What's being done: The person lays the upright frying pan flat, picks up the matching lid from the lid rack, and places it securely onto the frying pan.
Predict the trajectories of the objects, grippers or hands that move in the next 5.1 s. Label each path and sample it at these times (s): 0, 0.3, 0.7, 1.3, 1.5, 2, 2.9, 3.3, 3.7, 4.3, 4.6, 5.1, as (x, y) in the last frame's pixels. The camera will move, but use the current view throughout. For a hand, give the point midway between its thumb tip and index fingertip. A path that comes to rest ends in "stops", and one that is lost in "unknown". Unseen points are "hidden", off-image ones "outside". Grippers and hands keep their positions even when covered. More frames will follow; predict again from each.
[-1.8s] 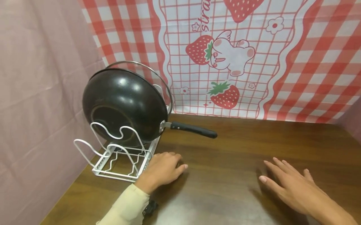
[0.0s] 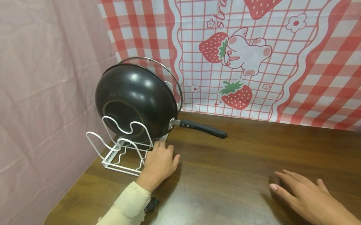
right hand: (275, 177) (275, 178) (274, 176) (269, 172) (266, 171) (255, 168) (238, 159) (234, 156) (231, 152) (231, 147) stops

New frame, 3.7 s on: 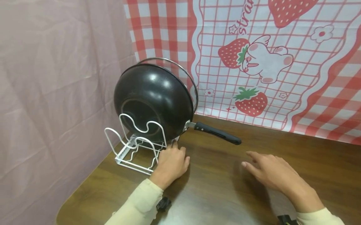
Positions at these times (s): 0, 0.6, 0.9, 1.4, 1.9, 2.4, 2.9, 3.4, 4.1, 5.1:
right hand: (245, 158) (246, 153) (247, 152) (247, 153) (247, 152) (247, 153) (246, 150) (241, 146) (238, 142) (230, 138)

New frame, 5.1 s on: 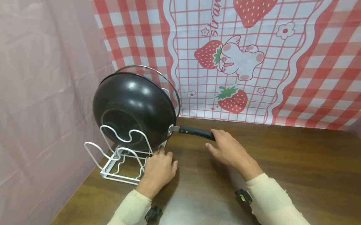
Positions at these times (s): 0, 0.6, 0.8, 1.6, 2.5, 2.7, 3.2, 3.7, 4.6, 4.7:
right hand: (212, 137) (209, 135) (207, 136) (206, 139) (204, 140) (204, 141) (203, 145) (202, 148) stops

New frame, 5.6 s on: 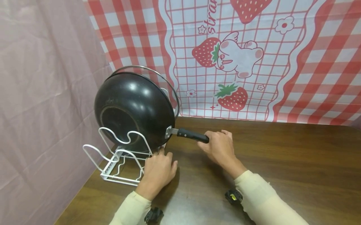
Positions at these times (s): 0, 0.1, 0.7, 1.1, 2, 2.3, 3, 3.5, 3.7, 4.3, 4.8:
black frying pan: (135, 112) (135, 112) (135, 112) (135, 112) (136, 111) (137, 111) (139, 109) (145, 108) (146, 108) (149, 107) (154, 107)
right hand: (206, 143) (206, 142) (205, 141) (205, 140) (205, 139) (205, 138) (209, 138) (213, 137) (215, 137) (220, 136) (224, 136)

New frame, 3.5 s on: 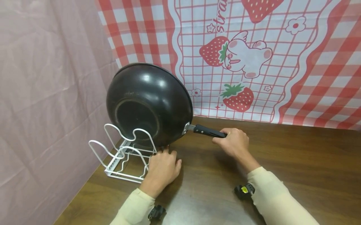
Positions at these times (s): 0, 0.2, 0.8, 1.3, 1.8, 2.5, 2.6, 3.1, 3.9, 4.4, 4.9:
black frying pan: (150, 106) (151, 106) (155, 105) (160, 105) (165, 106) (169, 106) (169, 107) (173, 107) (175, 108) (178, 109) (187, 112)
right hand: (218, 137) (220, 137) (225, 136) (230, 137) (234, 138) (236, 139) (237, 139) (239, 140) (242, 144) (244, 144) (254, 147)

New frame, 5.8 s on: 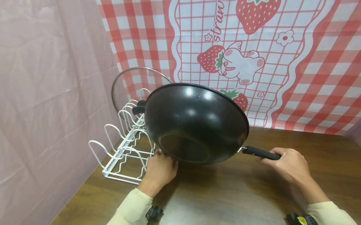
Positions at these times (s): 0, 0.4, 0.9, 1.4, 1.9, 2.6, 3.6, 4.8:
black frying pan: (196, 124) (205, 132) (210, 152) (219, 150) (225, 143) (229, 144) (237, 138) (240, 138)
right hand: (265, 160) (276, 164) (286, 169) (300, 169) (312, 171) (319, 170) (326, 170) (327, 172)

